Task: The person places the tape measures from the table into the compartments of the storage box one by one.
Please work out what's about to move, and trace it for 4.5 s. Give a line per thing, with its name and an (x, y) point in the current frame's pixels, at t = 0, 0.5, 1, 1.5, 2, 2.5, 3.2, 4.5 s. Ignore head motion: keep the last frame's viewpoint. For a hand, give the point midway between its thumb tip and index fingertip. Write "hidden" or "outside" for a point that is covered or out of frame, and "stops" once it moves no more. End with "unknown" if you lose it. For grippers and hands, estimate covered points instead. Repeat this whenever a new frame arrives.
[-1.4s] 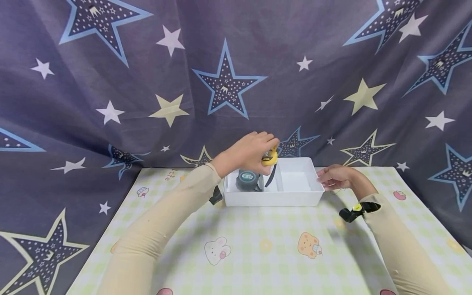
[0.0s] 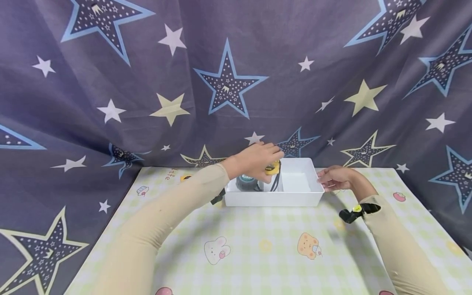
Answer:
yellow tape measure with black strap: (272, 168) (273, 171) (275, 172) (276, 173) (279, 174) (277, 176) stops
left hand: (269, 168) (271, 170) (273, 173) (274, 171) (277, 173) (275, 174) (275, 173) (272, 177)

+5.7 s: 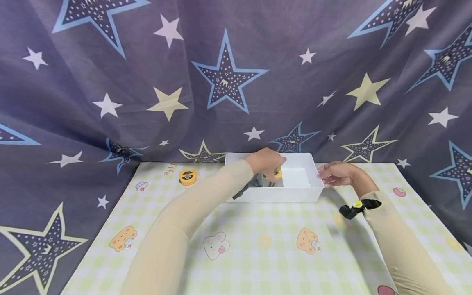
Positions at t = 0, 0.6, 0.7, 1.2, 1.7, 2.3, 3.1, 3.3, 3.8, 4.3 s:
left hand: (271, 172) (272, 171) (272, 171) (272, 171) (272, 171) (272, 170) (270, 167) (267, 165) (251, 156) (220, 150)

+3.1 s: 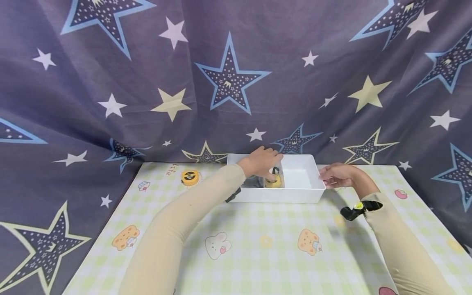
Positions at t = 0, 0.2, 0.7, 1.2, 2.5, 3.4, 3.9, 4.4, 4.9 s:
left hand: (272, 168) (269, 165) (253, 156) (223, 150) (191, 171) (190, 175) stops

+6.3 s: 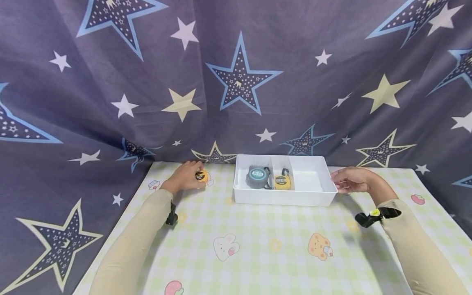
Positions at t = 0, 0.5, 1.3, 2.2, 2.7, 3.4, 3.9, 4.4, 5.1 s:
orange-yellow tape measure with black label: (201, 175) (202, 176) (202, 176) (202, 177) (202, 177) (203, 176) (200, 172) (200, 168) (205, 158)
left hand: (198, 178) (198, 177) (198, 177) (200, 177) (201, 177) (202, 176) (200, 173) (201, 168) (204, 158)

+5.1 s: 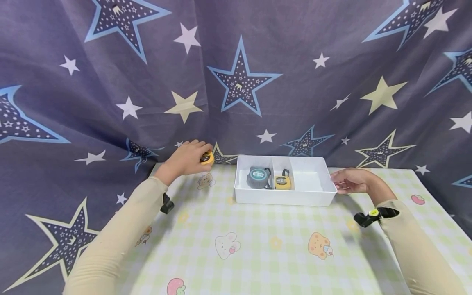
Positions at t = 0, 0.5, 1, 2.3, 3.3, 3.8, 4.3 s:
orange-yellow tape measure with black label: (206, 158) (222, 149) (245, 142) (306, 131) (335, 134) (328, 139) (322, 148)
left hand: (206, 158) (222, 150) (243, 143) (304, 135) (331, 135) (326, 139) (321, 147)

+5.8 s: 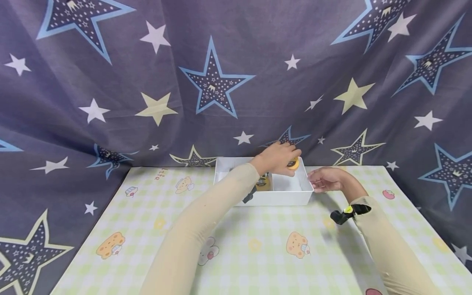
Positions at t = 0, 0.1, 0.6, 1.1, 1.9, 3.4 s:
orange-yellow tape measure with black label: (293, 163) (292, 164) (292, 166) (292, 169) (293, 170) (293, 173)
left hand: (290, 163) (289, 163) (289, 165) (290, 168) (291, 168) (289, 173)

